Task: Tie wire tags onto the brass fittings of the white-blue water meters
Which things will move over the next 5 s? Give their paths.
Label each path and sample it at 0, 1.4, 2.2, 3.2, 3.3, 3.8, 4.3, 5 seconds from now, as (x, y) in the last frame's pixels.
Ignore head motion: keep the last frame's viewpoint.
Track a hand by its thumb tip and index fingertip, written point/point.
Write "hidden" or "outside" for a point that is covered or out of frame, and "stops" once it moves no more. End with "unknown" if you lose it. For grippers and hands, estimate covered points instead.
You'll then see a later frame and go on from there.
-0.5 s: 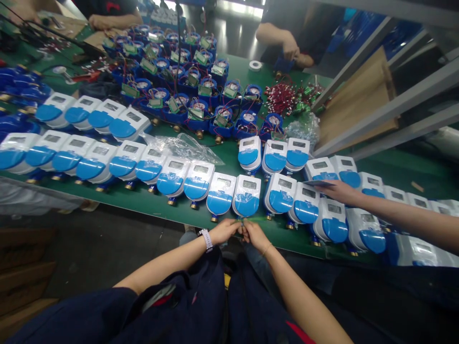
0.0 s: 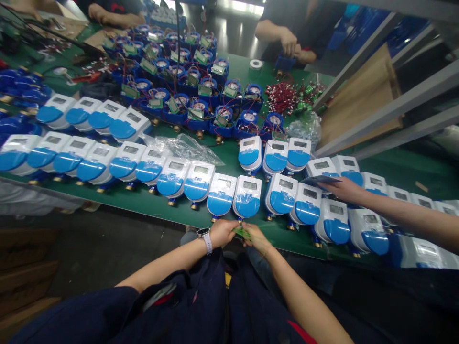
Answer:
bundle of green wire tags with pale blue seals: (240, 232) (229, 241) (182, 262) (177, 241) (180, 242) (194, 233) stops
green wire tag with pale blue seal: hidden hidden (210, 233) (214, 231) (215, 230) (221, 224) (222, 223) (213, 222)
left hand: (238, 229)/(238, 230) (242, 220)/(238, 223) (196, 245)/(198, 259) (190, 219)/(194, 227) (193, 217)/(195, 226) (205, 212)/(209, 214) (208, 213)/(209, 214) (209, 214)/(210, 215)
right hand: (244, 220)/(244, 231) (241, 218)/(242, 229) (214, 225)/(216, 228) (222, 229)/(224, 235) (223, 228)/(224, 234) (225, 225)/(226, 232) (226, 225)/(227, 230) (214, 223)/(216, 229)

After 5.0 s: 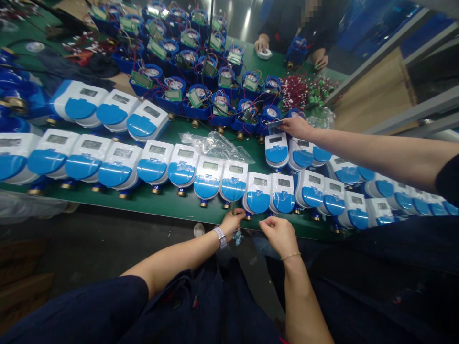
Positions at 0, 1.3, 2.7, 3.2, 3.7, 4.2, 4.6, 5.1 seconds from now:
bundle of green wire tags with pale blue seals: (237, 230) (236, 230) (225, 240) (224, 242) (229, 237) (232, 218) stops
green wire tag with pale blue seal: (259, 221) (263, 223) (246, 232) (252, 231) (254, 234) (245, 234) (243, 233) (241, 232)
left hand: (246, 213)/(246, 213) (247, 213)/(246, 214) (245, 232)/(240, 234) (244, 231)/(237, 233) (247, 226)/(244, 228) (246, 223)/(242, 223) stops
right hand: (262, 221)/(262, 227) (267, 224)/(268, 228) (253, 238)/(250, 230) (275, 219)/(268, 217) (263, 237)/(260, 229) (242, 238)/(245, 232) stops

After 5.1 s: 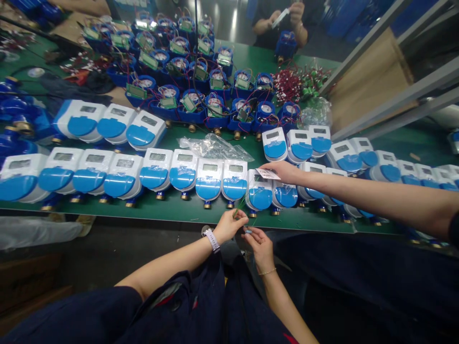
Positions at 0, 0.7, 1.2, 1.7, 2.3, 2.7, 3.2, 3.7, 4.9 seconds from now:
bundle of green wire tags with pale blue seals: (237, 214) (235, 212) (236, 213) (236, 215) (228, 239) (248, 232) (232, 238) (234, 237) (259, 220)
green wire tag with pale blue seal: (247, 229) (246, 225) (246, 226) (246, 226) (244, 227) (250, 228) (252, 221) (253, 216) hidden
left hand: (248, 219)/(246, 219) (246, 215)/(244, 215) (247, 216)/(245, 216) (247, 219)/(245, 220) (244, 223)/(240, 232) (249, 228)/(244, 232) (253, 222)/(245, 230) (255, 221)/(244, 223) (254, 221)/(251, 223)
right hand: (246, 234)/(248, 229) (245, 229)/(248, 225) (245, 230)/(248, 225) (245, 229)/(247, 223) (245, 229)/(246, 225) (252, 221)/(251, 236) (257, 236)/(253, 239) (254, 220)/(253, 228) (256, 215)/(254, 224)

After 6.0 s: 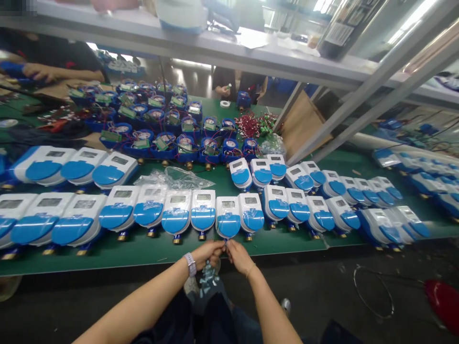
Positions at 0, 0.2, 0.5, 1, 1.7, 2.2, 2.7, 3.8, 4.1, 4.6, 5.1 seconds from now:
bundle of green wire tags with pale blue seals: (210, 271) (219, 244) (214, 241) (190, 272) (29, 262) (76, 278) (126, 282) (164, 270) (170, 269) (180, 263) (190, 257)
green wire tag with pale blue seal: hidden hidden hidden hidden hidden (107, 277) (155, 308) (201, 239) (202, 235) (204, 236) (199, 234)
left hand: (226, 241)/(223, 251) (228, 244)/(224, 249) (227, 241)/(223, 244) (195, 246)/(199, 257) (43, 224)/(42, 234) (88, 239)/(102, 251) (138, 243)/(149, 253) (169, 241)/(173, 249) (174, 239)/(180, 245) (185, 233)/(191, 239) (202, 233)/(203, 235)
right hand: (227, 240)/(227, 251) (229, 238)/(228, 250) (227, 241)/(227, 250) (216, 232)/(216, 235) (65, 237)/(72, 228) (107, 280)/(111, 274) (143, 289)/(154, 293) (203, 236)/(207, 243) (203, 234)/(207, 240) (205, 234)/(209, 241) (199, 230)/(201, 234)

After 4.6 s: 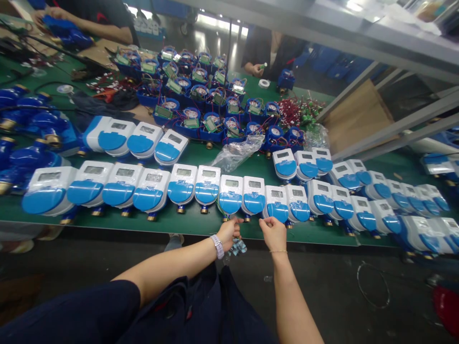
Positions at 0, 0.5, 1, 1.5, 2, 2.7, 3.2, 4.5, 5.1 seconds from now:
bundle of green wire tags with pale blue seals: (236, 240) (241, 235) (230, 252) (235, 239) (236, 237) (235, 238) (235, 238) (235, 250) (233, 255)
green wire tag with pale blue seal: (258, 220) (249, 217) (249, 239) stops
left hand: (239, 215)/(243, 221) (251, 216)/(250, 218) (247, 232)/(241, 235) (252, 230)/(248, 231) (250, 231)/(247, 231) (250, 232)/(247, 231) (250, 232)/(247, 232) (251, 236)/(246, 237) (250, 237)/(240, 241)
right hand: (262, 219)/(262, 225) (252, 214)/(250, 217) (254, 244)/(250, 240) (246, 245)/(248, 239) (244, 243)/(246, 237) (243, 243)/(245, 238) (243, 243)/(245, 238) (250, 239)/(248, 239) (252, 238)/(250, 238)

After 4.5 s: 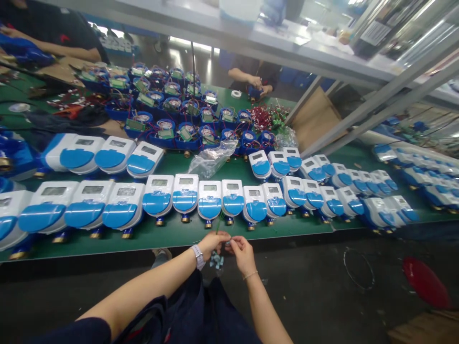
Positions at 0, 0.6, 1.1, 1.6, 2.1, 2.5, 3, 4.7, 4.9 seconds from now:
bundle of green wire tags with pale blue seals: (217, 254) (215, 260) (217, 257) (216, 251) (218, 247) (218, 247) (221, 228) (224, 224) (224, 244)
green wire tag with pale blue seal: (229, 242) (231, 242) (230, 238) (231, 228) (230, 228) (230, 225) (231, 223) stops
left hand: (233, 237)/(228, 240) (231, 238)/(222, 244) (232, 234)/(226, 244) (233, 234)/(226, 238) (231, 225)/(228, 235) (232, 227)/(227, 233) (231, 225)/(229, 231) (233, 219)/(230, 224) (230, 218)/(227, 226)
right hand: (231, 240)/(231, 240) (233, 239)/(232, 239) (230, 232)/(230, 241) (233, 225)/(232, 238) (232, 223)/(229, 234) (231, 223)/(231, 231) (233, 217)/(232, 229) unknown

